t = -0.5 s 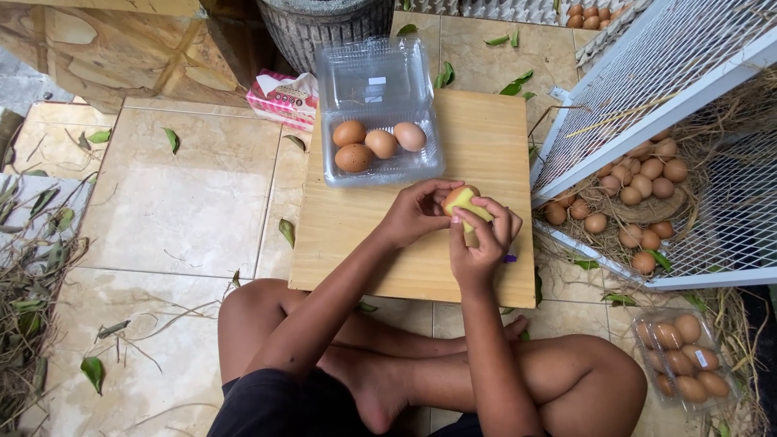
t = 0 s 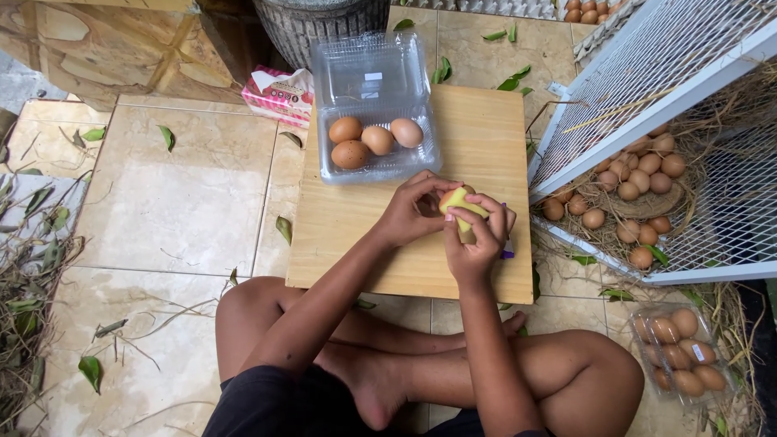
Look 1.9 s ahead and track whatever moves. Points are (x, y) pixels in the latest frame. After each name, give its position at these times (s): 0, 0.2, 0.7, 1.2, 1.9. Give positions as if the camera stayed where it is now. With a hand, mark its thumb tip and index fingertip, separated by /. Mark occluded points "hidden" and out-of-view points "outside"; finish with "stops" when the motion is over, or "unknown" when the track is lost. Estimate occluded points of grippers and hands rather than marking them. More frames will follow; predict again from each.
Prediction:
right hand: (451, 213)/(449, 212) (453, 212)/(451, 210) (449, 213)/(447, 210) (448, 214)/(448, 212) (456, 209)/(459, 194)

